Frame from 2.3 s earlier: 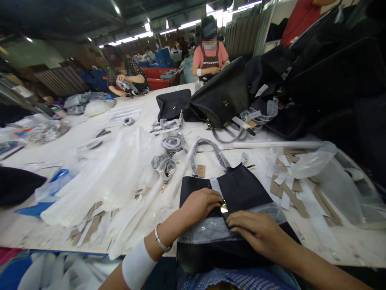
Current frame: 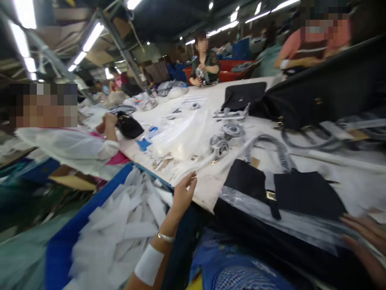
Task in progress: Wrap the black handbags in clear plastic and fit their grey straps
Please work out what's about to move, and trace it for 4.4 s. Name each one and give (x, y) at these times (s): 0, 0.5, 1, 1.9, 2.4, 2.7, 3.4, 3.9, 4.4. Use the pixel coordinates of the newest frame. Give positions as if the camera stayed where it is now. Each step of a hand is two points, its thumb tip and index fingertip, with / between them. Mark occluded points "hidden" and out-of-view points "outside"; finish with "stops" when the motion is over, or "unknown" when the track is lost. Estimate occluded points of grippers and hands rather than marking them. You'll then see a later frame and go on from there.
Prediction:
black handbag with plastic band: hidden hidden (266, 210) (272, 210) (281, 209) (278, 208) (279, 208) (273, 207) (272, 207)
white foam strip: hidden (169, 206) (185, 188) outside (368, 174) (334, 186) (333, 183) (342, 188) (340, 188)
left hand: (193, 182)/(193, 174) (169, 197)/(168, 193) (157, 156)/(159, 162) (323, 190)/(343, 192) (328, 188)/(331, 187) (320, 187)/(325, 185) (328, 191)/(329, 191) (339, 195)/(330, 189) (335, 194)/(326, 188)

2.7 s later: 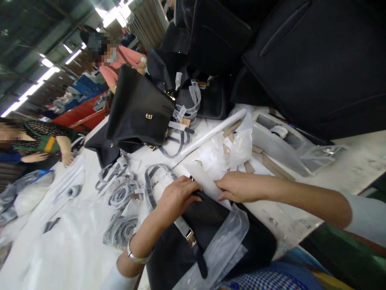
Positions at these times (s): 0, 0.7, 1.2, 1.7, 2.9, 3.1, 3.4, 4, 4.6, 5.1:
black handbag with plastic band: (208, 238) (209, 236) (207, 237) (207, 237) (200, 239) (201, 236) (201, 235) (199, 233) (202, 236) (207, 238)
white foam strip: (206, 182) (204, 180) (208, 183) (208, 184) (220, 193) (220, 190) (224, 194) (223, 193) (227, 201) (228, 205)
left hand: (201, 199)/(202, 193) (206, 199)/(206, 197) (210, 198)/(205, 195) (209, 198)/(203, 195) (239, 220)/(228, 220) (237, 211)/(232, 215) (233, 209)/(228, 216) (230, 198)/(227, 210) (225, 199)/(225, 204) (211, 211)/(211, 193)
right hand: (220, 199)/(220, 195) (220, 204)/(224, 206) (250, 226)/(250, 237) (246, 225)/(253, 237) (254, 229)/(263, 232) (245, 223)/(255, 232) (253, 228)/(265, 233) (244, 221)/(255, 231) (256, 221)/(262, 230) (250, 220)/(248, 224)

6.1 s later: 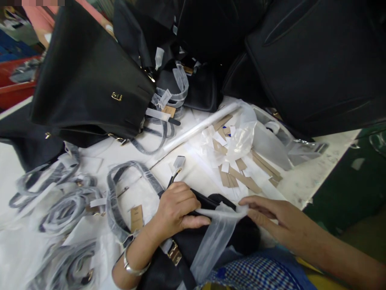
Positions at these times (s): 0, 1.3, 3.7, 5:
black handbag with plastic band: (196, 246) (197, 241) outside outside
white foam strip: (217, 213) (222, 207) hidden hidden
left hand: (212, 225)/(200, 211) (213, 208)/(204, 195) unknown
right hand: (244, 211)/(237, 206) (240, 229)/(234, 202) unknown

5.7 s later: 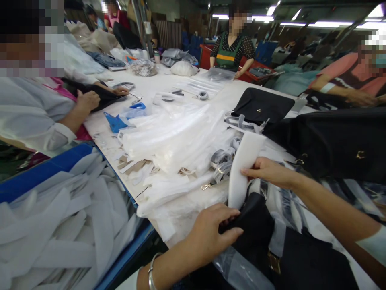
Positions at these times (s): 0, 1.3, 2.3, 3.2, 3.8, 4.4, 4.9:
black handbag with plastic band: (277, 258) (268, 265) (267, 262) (264, 260) (262, 262) (266, 264) (270, 265)
white foam strip: (242, 171) (226, 177) (237, 196) (212, 244) (221, 256) (223, 253) (218, 237)
left hand: (244, 232)/(244, 217) (225, 214)/(228, 221) (215, 273)/(214, 277) (182, 266)/(177, 271) (193, 245)/(208, 243) (207, 238)/(208, 219) (202, 245)/(213, 246)
right hand: (241, 172)/(237, 173) (233, 198)/(228, 201) (224, 250)/(226, 252) (238, 232)/(225, 214) (246, 246)/(240, 241) (245, 244)/(236, 238) (231, 232)/(219, 216)

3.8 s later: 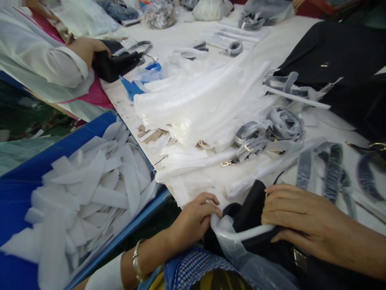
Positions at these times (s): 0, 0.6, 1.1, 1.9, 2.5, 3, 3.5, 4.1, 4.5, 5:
black handbag with plastic band: (286, 254) (293, 256) (295, 258) (291, 279) (293, 282) (294, 260) (275, 219) (327, 279) outside outside
white foam strip: (235, 234) (239, 231) (234, 215) (237, 206) hidden hidden hidden hidden hidden hidden
left hand: (207, 216)/(222, 217) (221, 213)/(225, 196) (216, 217)/(227, 221) (231, 233)/(229, 214) (239, 243)/(254, 225) (358, 165)/(344, 155) (343, 163)/(331, 156) outside unknown
right hand: (270, 234)/(262, 227) (268, 232)/(258, 223) (250, 214)/(238, 196) outside outside outside/(385, 207) (340, 163)/(345, 160) outside outside (297, 118)/(299, 116)

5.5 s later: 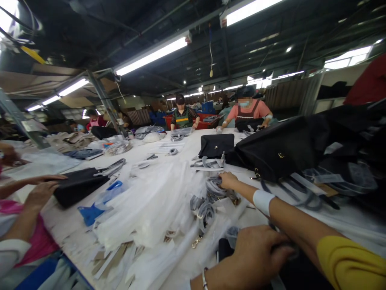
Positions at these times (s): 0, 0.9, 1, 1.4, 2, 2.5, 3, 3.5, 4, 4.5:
black handbag with plastic band: (283, 272) (297, 280) (297, 279) (291, 277) outside outside outside outside outside outside
coiled grey strap: (216, 185) (235, 175) stops
coiled grey strap: hidden (217, 195) (217, 195) (222, 186) (372, 223) (340, 289) (350, 286) hidden hidden hidden
white and brown paper strip: hidden hidden hidden (237, 198) (362, 263) (269, 258) (274, 259) (279, 260) outside outside
left hand: (296, 256)/(296, 246) (311, 260)/(310, 247) (315, 265)/(313, 251) (311, 269)/(310, 257) (275, 208)/(270, 203) (304, 220)/(292, 211) (292, 225)/(281, 217) (273, 235)/(266, 238) (292, 284)/outside outside

